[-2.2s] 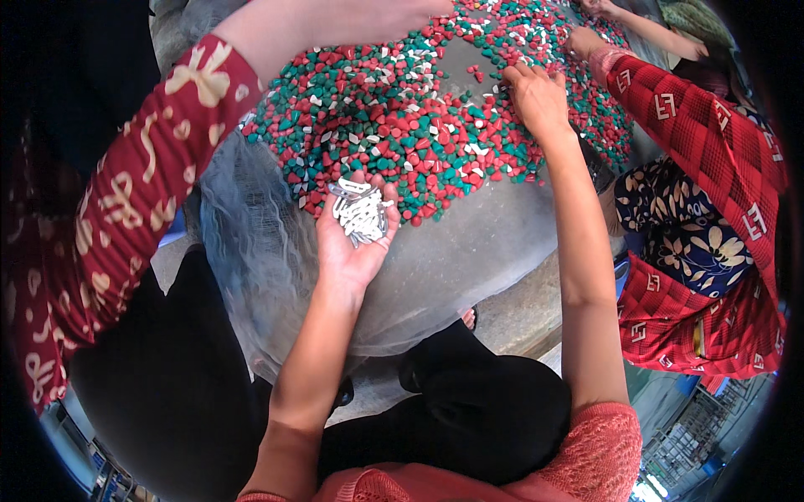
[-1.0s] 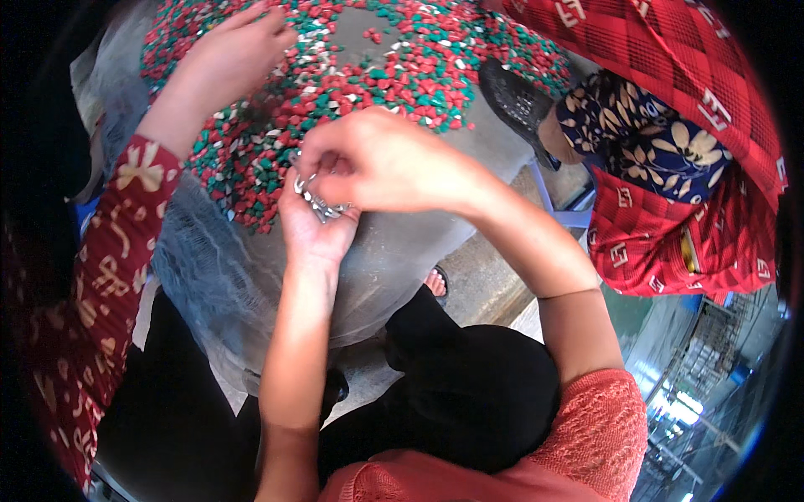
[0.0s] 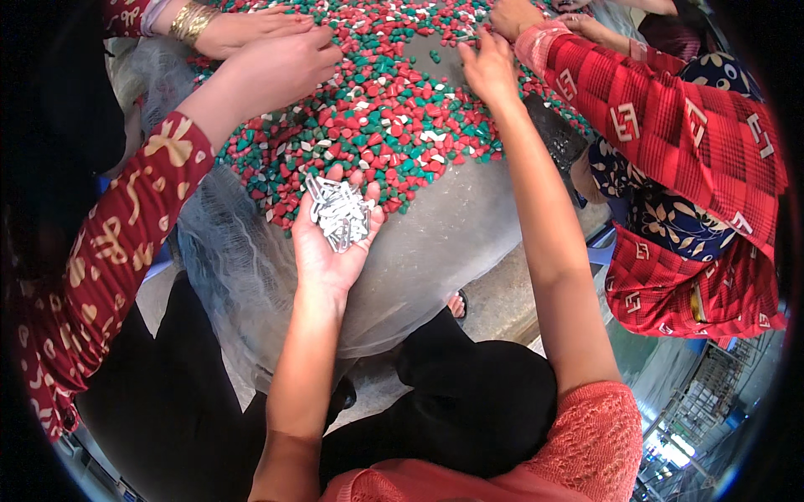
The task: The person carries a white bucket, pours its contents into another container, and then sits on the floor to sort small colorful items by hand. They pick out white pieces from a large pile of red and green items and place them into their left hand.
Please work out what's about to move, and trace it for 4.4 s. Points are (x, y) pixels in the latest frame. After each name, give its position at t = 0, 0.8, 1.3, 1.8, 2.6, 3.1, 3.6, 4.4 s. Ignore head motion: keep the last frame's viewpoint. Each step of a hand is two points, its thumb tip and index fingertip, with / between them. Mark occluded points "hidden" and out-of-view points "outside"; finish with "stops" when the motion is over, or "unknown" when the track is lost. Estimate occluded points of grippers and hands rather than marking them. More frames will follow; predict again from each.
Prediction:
handful of small silver-white metal pieces: (339, 211) (331, 217) (325, 215) (329, 217) (328, 227) (324, 157) (393, 107) (406, 79)
left hand: (309, 187)/(333, 169) (304, 194)/(324, 175) (295, 194)/(315, 173) (289, 200)/(311, 178) (302, 189)/(327, 172) (290, 133)/(324, 115) (390, 95)/(394, 49) (334, 10)/outside
right hand: (451, 44)/(466, 33) (357, 53)/(374, 22) (446, 72)/(448, 58) (305, 104)/(301, 81) (307, 213)/(298, 200) (370, 96)/(334, 79) (409, 77)/(368, 56) (436, 51)/(418, 26)

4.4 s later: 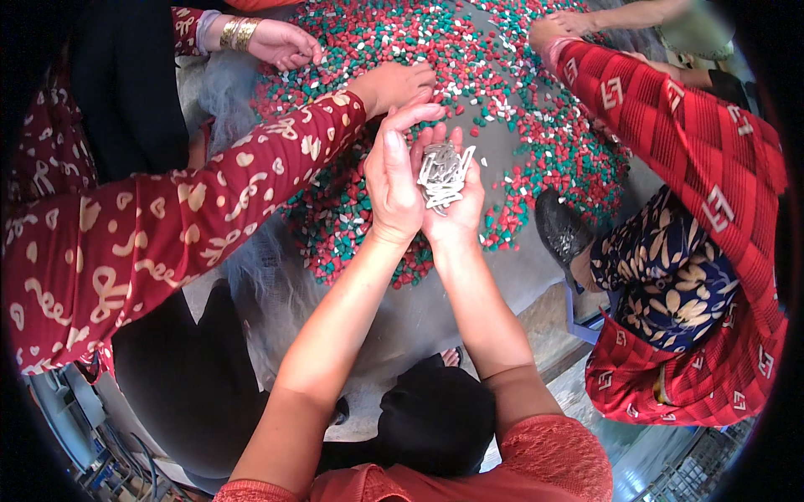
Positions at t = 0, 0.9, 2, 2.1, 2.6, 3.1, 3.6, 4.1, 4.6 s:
handful of small silver-white metal pieces: (443, 174) outside hidden hidden hidden hidden hidden hidden hidden
small silver-white metal piece: hidden hidden hidden hidden hidden hidden hidden (490, 105) (464, 108)
left hand: (392, 133)/(434, 115) (433, 190)/(430, 170) (421, 199)/(421, 180) (423, 197)/(422, 178) (425, 190)/(406, 144) (430, 191)/(409, 144) (430, 191)/(411, 145) (427, 191)/(410, 146) (429, 184)/(409, 144)
right hand: (472, 153)/(460, 129) outside (477, 30)/(492, 22) (477, 32)/(490, 26) (443, 129)/(442, 117) (455, 94)/(455, 94) (444, 116)/(456, 107) (498, 107)/(497, 103) (465, 121)/(476, 117)

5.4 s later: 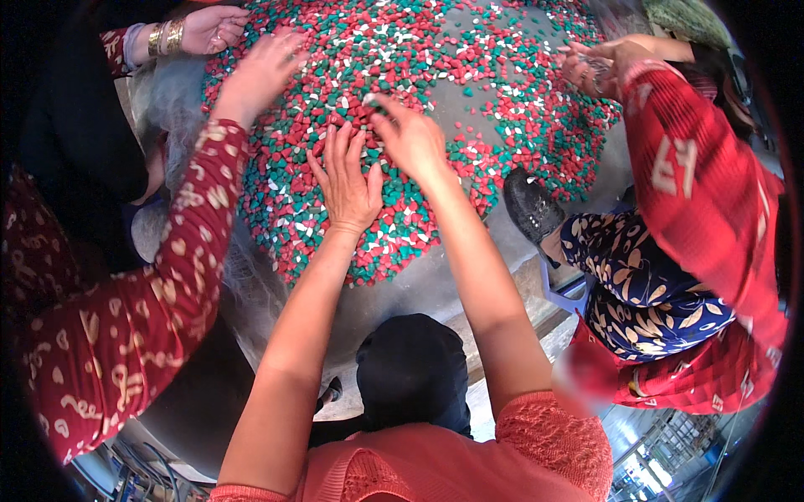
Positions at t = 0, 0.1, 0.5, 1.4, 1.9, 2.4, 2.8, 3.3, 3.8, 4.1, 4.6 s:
blue plastic stool: (565, 289) (565, 289) (565, 289) (565, 289) (565, 289) (565, 289) (565, 289) (565, 289) (595, 252) (597, 253) (603, 256)
small silver-white metal piece: (371, 99) (335, 112) (450, 106) (456, 124) (459, 133) (431, 73) hidden hidden hidden hidden hidden
left hand: (376, 165)/(360, 131) (376, 165)/(359, 131) (376, 164)/(360, 132) (380, 160)/(362, 129) (378, 166)/(361, 135) (381, 165)/(364, 137) (376, 168)/(361, 141) (369, 157)/(359, 131) (356, 154)/(362, 137) (340, 202)/(346, 184) (348, 240)/(355, 225)
right hand: (379, 118)/(381, 100) (365, 127)/(362, 110) (459, 113)/(452, 105) (481, 74)/(470, 66) (464, 129)/(457, 121) (449, 71)/(439, 67) outside (477, 174)/(478, 160) (559, 250)/(562, 252) (561, 240)/(567, 241) (549, 271)/(550, 271)

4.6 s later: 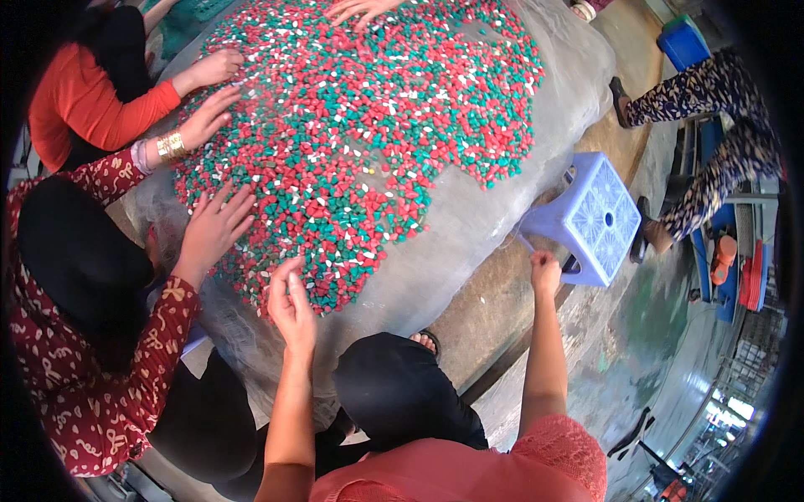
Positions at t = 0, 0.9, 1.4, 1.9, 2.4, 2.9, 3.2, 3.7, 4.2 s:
left hand: (295, 275)/(298, 261) (269, 315)/(268, 301) (289, 374)/(291, 362) (302, 377)/(301, 364) (322, 384)/(320, 370) (323, 379)/(320, 364) (322, 382)/(319, 367) (325, 377)/(323, 363) (304, 375)/(306, 363)
right hand: (535, 257)/(537, 257) (328, 271)/(311, 255) (326, 138)/(319, 109) (277, 280)/(262, 262) (313, 169)/(300, 146) (331, 216)/(313, 198) (407, 173)/(416, 135) (328, 170)/(359, 120) (508, 139)/(521, 132)

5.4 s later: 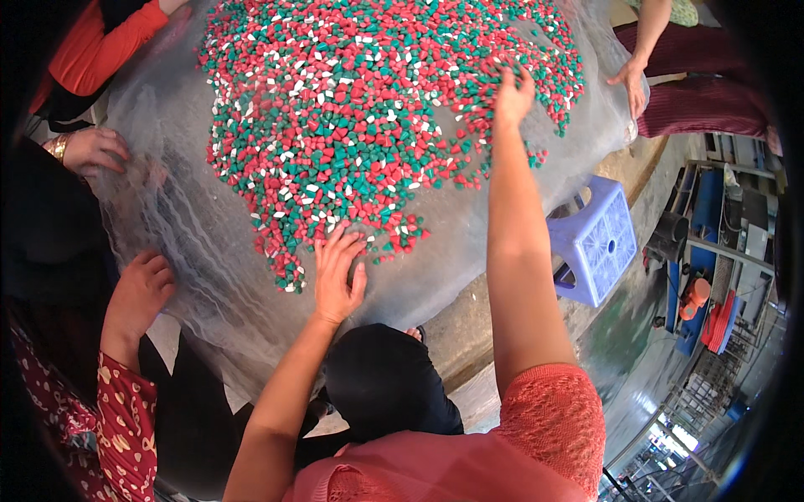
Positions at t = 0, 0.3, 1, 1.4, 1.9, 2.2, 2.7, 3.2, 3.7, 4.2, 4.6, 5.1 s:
right hand: (507, 70)/(522, 70) (404, 27)/(421, 18) (255, 132)/(250, 94) (347, 16)/outside (267, 143)/(256, 103) (256, 142)/(245, 112) outside (362, 110)/(357, 100) (353, 100)/(355, 90) outside (199, 58)/(202, 30) (308, 1)/outside

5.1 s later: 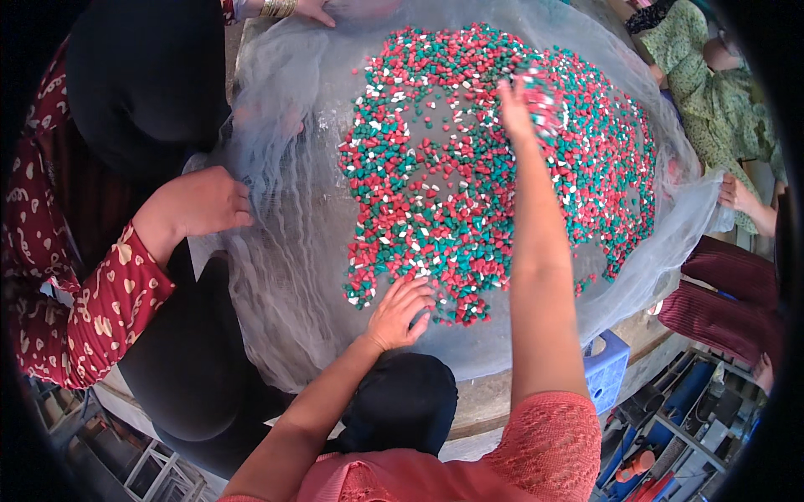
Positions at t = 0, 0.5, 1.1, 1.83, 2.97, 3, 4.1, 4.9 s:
left hand: (431, 316)/(434, 305) (433, 318)/(436, 305) (429, 314)/(435, 304) (357, 286)/(350, 265) (364, 287)/(355, 265) (364, 287)/(355, 265) unknown
right hand: (506, 81)/(522, 76) (465, 130)/(481, 106) (505, 156)/(505, 135) (487, 174)/(494, 147) (598, 233)/(600, 227) (593, 235)/(595, 230) (562, 149)/(570, 158) (389, 228)/(384, 201)

